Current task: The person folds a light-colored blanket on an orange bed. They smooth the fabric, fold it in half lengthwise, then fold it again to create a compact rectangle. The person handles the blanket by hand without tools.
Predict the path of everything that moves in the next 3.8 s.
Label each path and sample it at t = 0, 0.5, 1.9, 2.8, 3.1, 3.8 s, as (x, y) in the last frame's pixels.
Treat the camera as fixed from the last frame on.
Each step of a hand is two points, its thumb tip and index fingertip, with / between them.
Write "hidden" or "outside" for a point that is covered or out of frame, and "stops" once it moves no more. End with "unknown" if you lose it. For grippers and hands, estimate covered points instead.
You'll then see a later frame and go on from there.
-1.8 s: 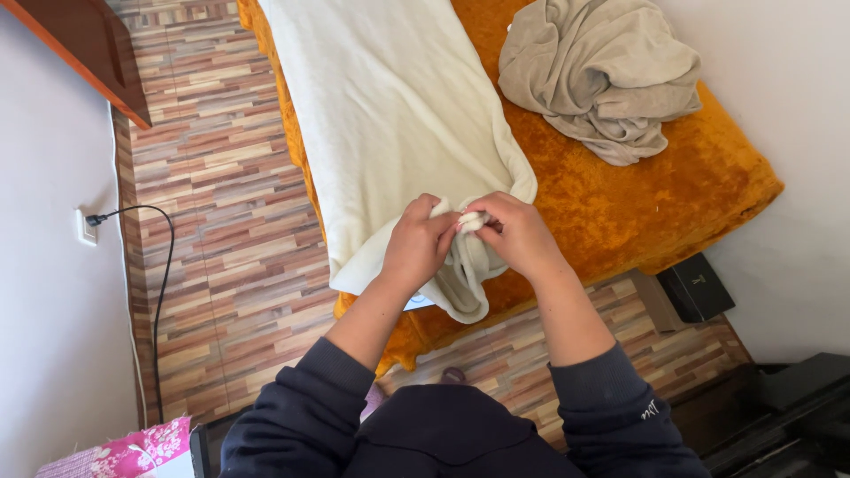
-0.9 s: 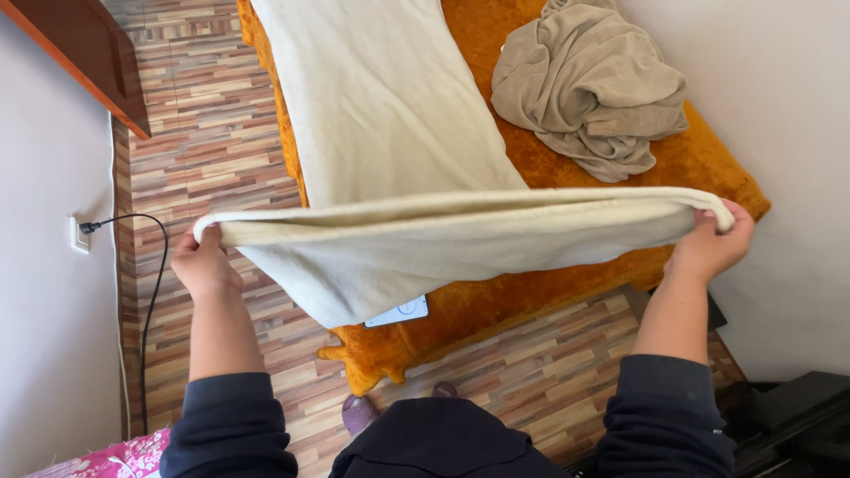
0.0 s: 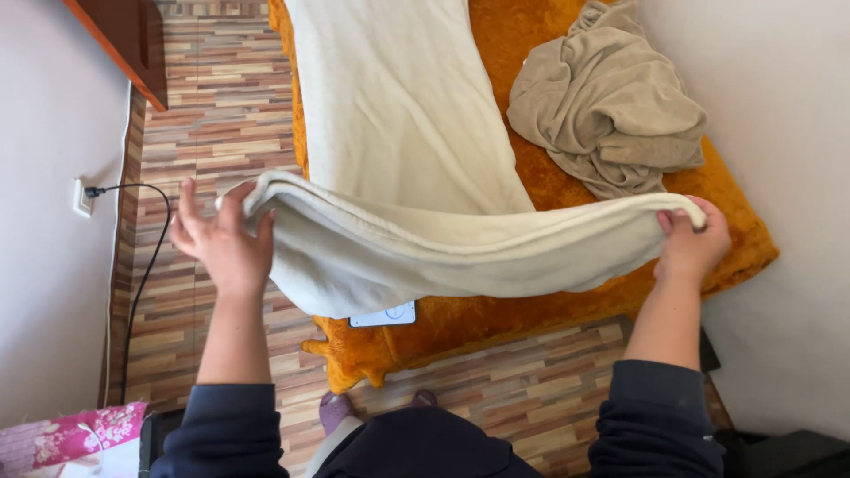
cream fleece blanket: (414, 166) (378, 145) (324, 22) outside outside outside
left hand: (272, 210)/(250, 184) (234, 198)/(192, 155) (273, 40)/outside outside outside outside
right hand: (681, 210)/(689, 200) (569, 156)/(576, 138) (431, 5)/outside outside outside outside

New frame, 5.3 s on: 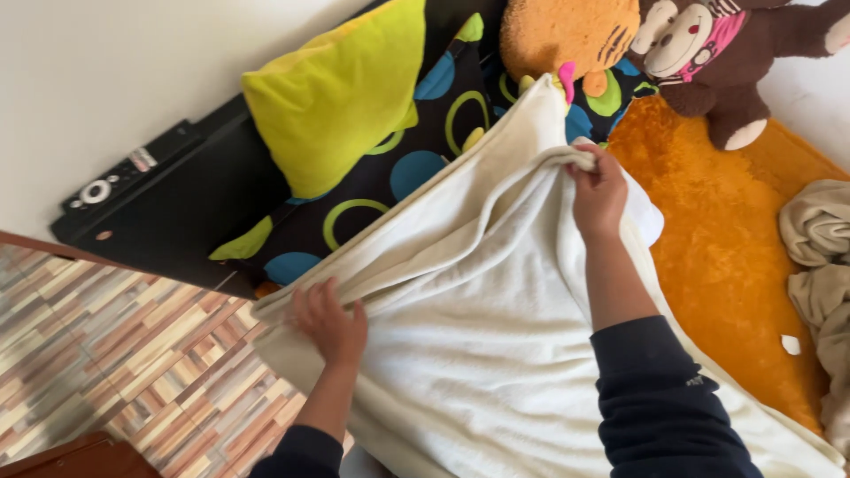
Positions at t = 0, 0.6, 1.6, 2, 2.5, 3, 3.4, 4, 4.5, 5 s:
cream fleece blanket: (498, 325) (519, 355) (529, 314) (520, 326) (553, 327) (536, 331) (544, 327) (539, 332) (541, 328) (550, 321)
left hand: (356, 303)/(334, 278) (602, 205)/(602, 184) (541, 161)/(525, 166) (528, 181)/(522, 173) (477, 212)/(471, 199) (410, 281)/(406, 251) (402, 292)/(390, 258) (335, 304)/(319, 302) (313, 321)/(309, 313) (308, 320)/(305, 311)
right hand: (576, 164)/(583, 144) (642, 182)/(675, 175) (638, 90)/(656, 71) (598, 122)/(618, 97) (509, 186)/(510, 166) (463, 208)/(455, 195) (469, 208)/(466, 193) (469, 201)/(464, 191) (465, 192)/(460, 183) (417, 223)/(409, 217)

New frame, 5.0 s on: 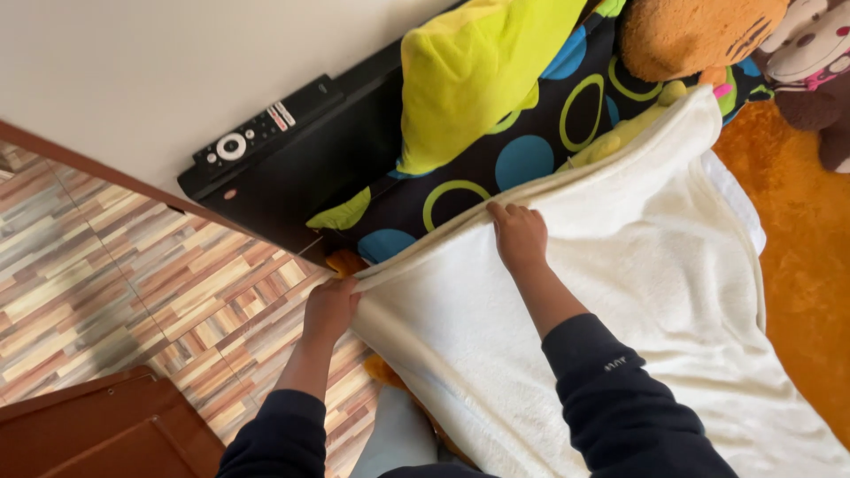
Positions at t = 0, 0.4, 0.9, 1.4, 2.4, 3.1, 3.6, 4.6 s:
cream fleece blanket: (584, 319) (586, 324) (594, 330) (594, 330) (594, 330) (594, 330) outside outside
left hand: (361, 294)/(357, 283) (356, 298)/(351, 273) (456, 357)/(473, 331) (589, 451)/(624, 437) outside outside outside outside
right hand: (497, 216)/(489, 208) (465, 325)/(454, 280) (567, 432)/(588, 402) outside outside outside outside outside

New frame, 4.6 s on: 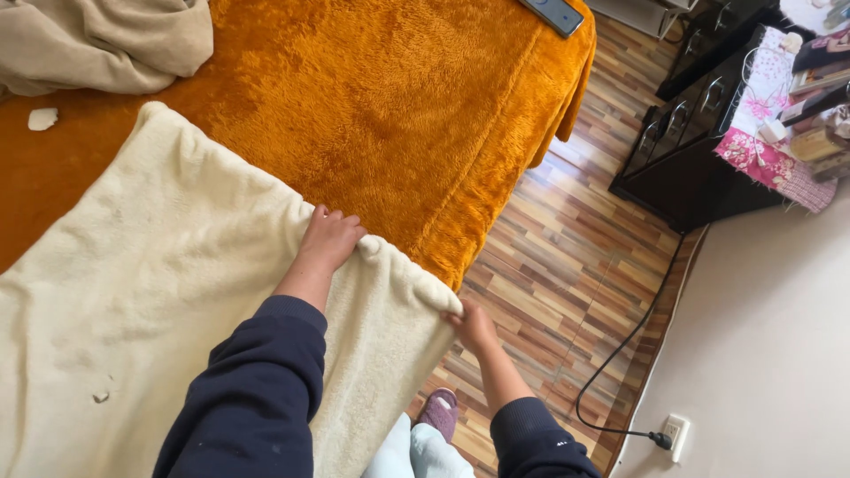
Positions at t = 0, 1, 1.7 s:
cream fleece blanket: (153, 345) (126, 360) (199, 269)
left hand: (353, 237)/(356, 239) (277, 217)/(271, 194) (189, 133)/(151, 104)
right hand: (436, 316)/(446, 304) (395, 278)/(389, 256) (339, 236)/(353, 221)

